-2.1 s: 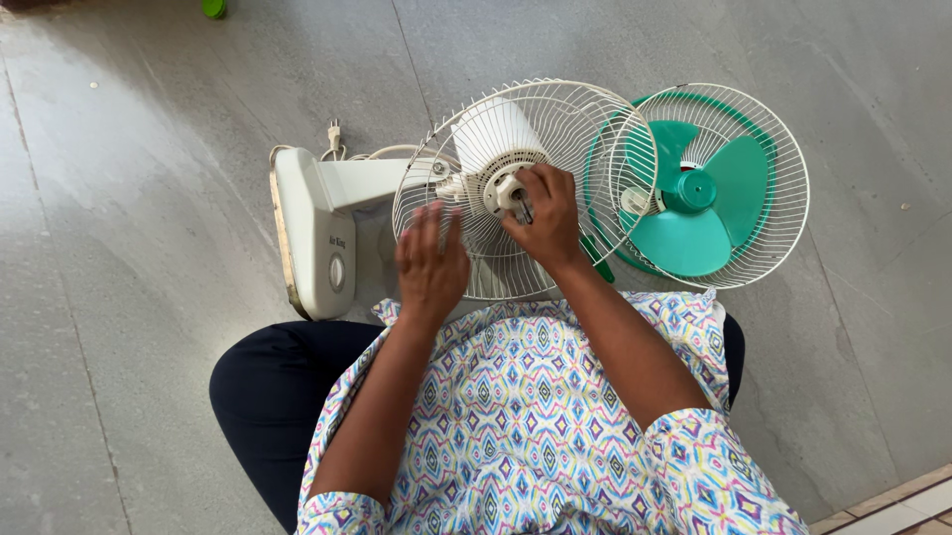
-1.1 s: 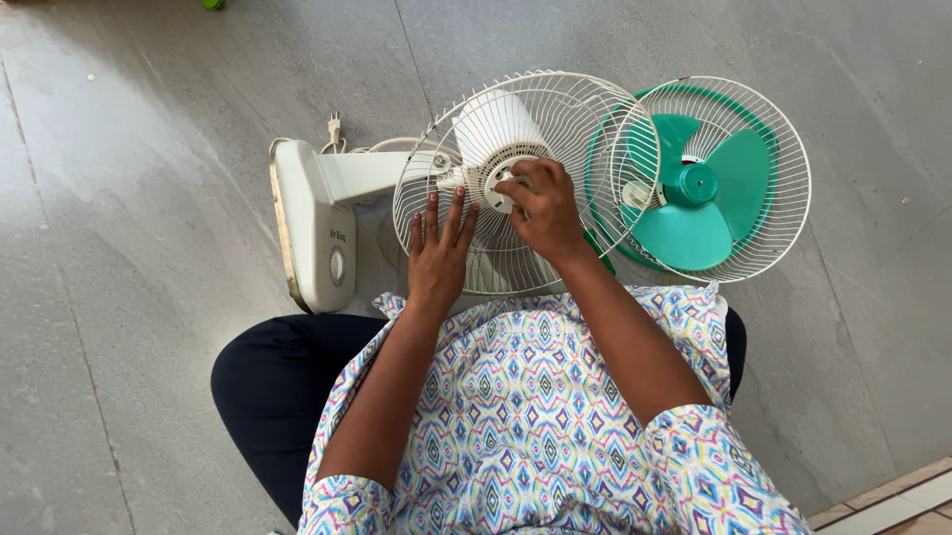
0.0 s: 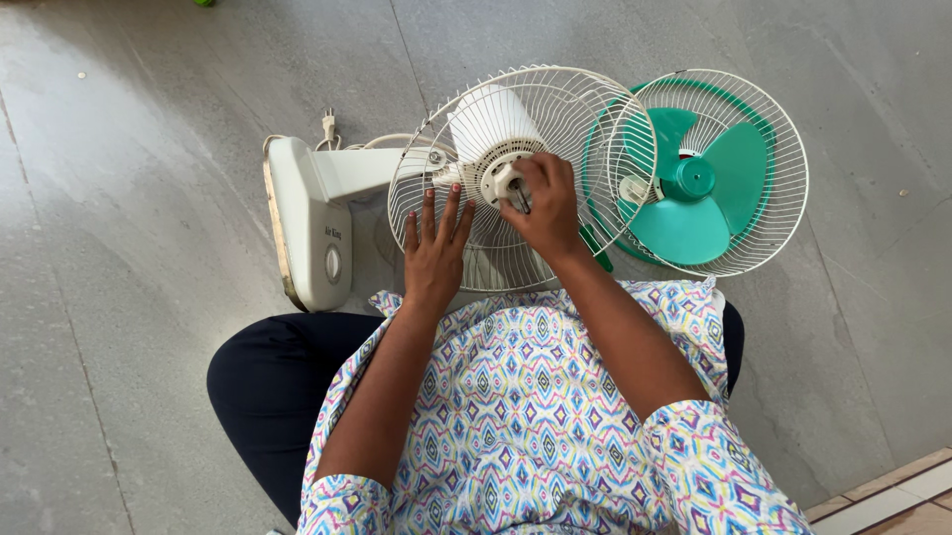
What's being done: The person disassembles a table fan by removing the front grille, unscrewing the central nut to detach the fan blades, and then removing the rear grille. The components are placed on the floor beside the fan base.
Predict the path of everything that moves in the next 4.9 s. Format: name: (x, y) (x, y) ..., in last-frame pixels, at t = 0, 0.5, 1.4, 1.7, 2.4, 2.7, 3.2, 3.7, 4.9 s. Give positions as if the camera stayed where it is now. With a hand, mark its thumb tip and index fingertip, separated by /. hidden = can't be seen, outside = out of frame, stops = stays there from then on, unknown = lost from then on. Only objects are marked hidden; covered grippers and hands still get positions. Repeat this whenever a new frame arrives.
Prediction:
right hand: (504, 200)/(517, 165) (491, 196)/(527, 164) (499, 199)/(522, 165) (508, 206)/(507, 172) (513, 202)/(506, 172) (514, 205)/(501, 177) (501, 202)/(520, 166) (491, 206)/(525, 163) (478, 200)/(519, 171)

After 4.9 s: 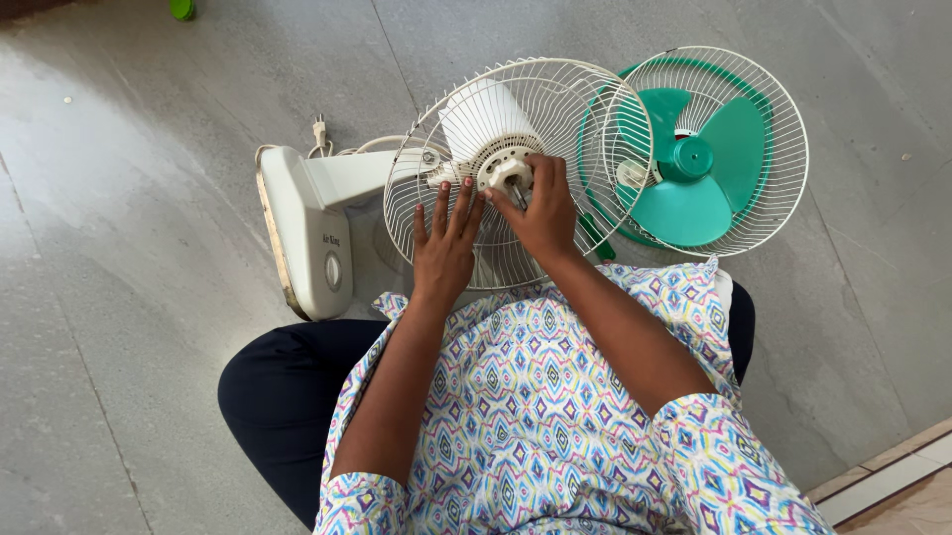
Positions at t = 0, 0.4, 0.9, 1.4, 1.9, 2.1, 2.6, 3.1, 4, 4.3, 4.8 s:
white plastic lock nut: (512, 177) (510, 176) (509, 175) (510, 178) (518, 183) (518, 181) (519, 203) (632, 199) (637, 238) stops
left hand: (457, 234)/(480, 192) (456, 235)/(481, 190) (460, 235)/(480, 192) (457, 234)/(485, 191) (455, 237)/(485, 192) (457, 238)/(484, 193) (462, 224)/(463, 192) (428, 227)/(412, 207) (440, 256)/(428, 221) (443, 244)/(403, 229) (534, 211)/(544, 212)
right hand: (485, 194)/(524, 161) (509, 199)/(498, 172) (487, 193)/(522, 158) (511, 200)/(495, 188) (521, 200)/(505, 182) (523, 200)/(507, 182) (522, 220)/(512, 188) (623, 212)/(647, 182) (611, 197)/(635, 170) (617, 164)/(624, 153) (622, 158)/(620, 145)

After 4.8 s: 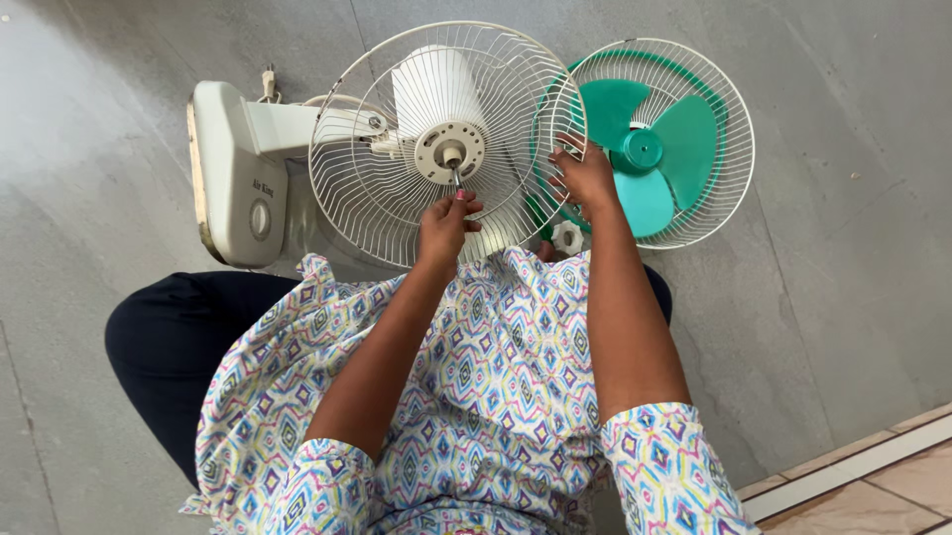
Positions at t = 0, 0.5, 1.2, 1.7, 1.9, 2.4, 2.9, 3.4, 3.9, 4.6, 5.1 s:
white wire rear grille: (449, 149) (447, 147) (442, 179) (444, 174) (447, 173) (455, 169) (454, 168) (457, 157) (457, 162) stops
left hand: (462, 195)/(473, 197) (460, 185)/(472, 193) (460, 189)/(472, 198) (456, 208)/(446, 203) (404, 214)/(390, 195) (370, 232)/(284, 196) (468, 191)/(426, 142) (472, 178)/(445, 115) (453, 196)/(380, 143) (366, 244)/(355, 215) (380, 237)/(353, 207)
right hand: (556, 152)/(557, 140) (558, 184)/(558, 153) (557, 189)/(548, 163) (562, 190)/(551, 163) (565, 187)/(554, 159) (572, 179)/(565, 144) (568, 171)/(563, 149) (569, 168)/(561, 150) (567, 173)/(561, 150) (569, 171)/(574, 142) (566, 175)/(559, 156)

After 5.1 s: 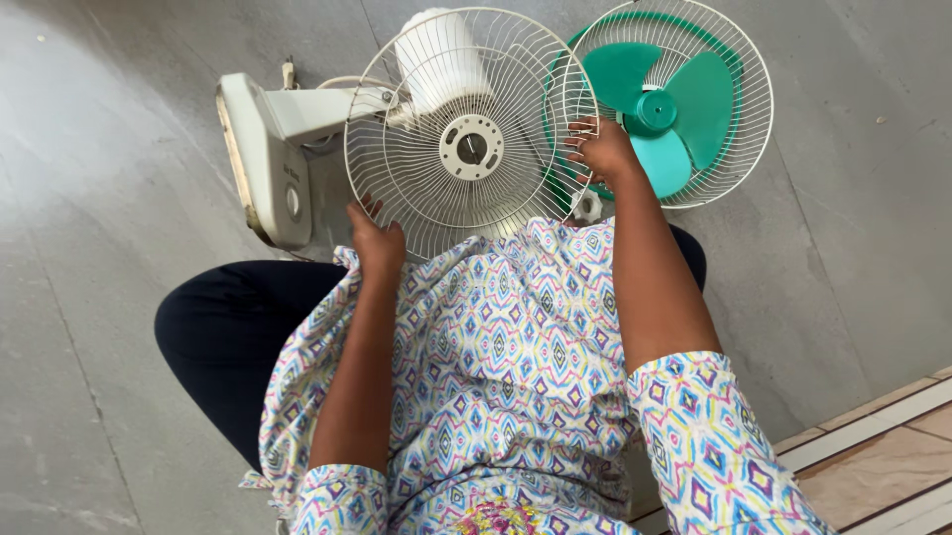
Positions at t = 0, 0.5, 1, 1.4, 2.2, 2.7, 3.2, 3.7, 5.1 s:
white wire rear grille: (472, 144) (465, 149) (467, 144) (467, 137) (460, 131) (460, 150) (519, 50) (708, 99) (655, 115)
left hand: (394, 224)/(366, 196) (398, 210)/(355, 198) (480, 166)/(419, 112) (476, 153)/(436, 102) (469, 144)/(441, 99) (429, 130)/(386, 81) (329, 199)/(281, 166) (403, 218)/(380, 186) (243, 406)/(221, 379)
right hand: (578, 146)/(570, 127) (575, 158)/(571, 135) (576, 156)/(570, 128) (574, 152)/(568, 120) (572, 173)/(557, 133) (569, 189)/(555, 160) (623, 131)/(624, 105) (714, 203)/(710, 195) (448, 162)/(463, 133)

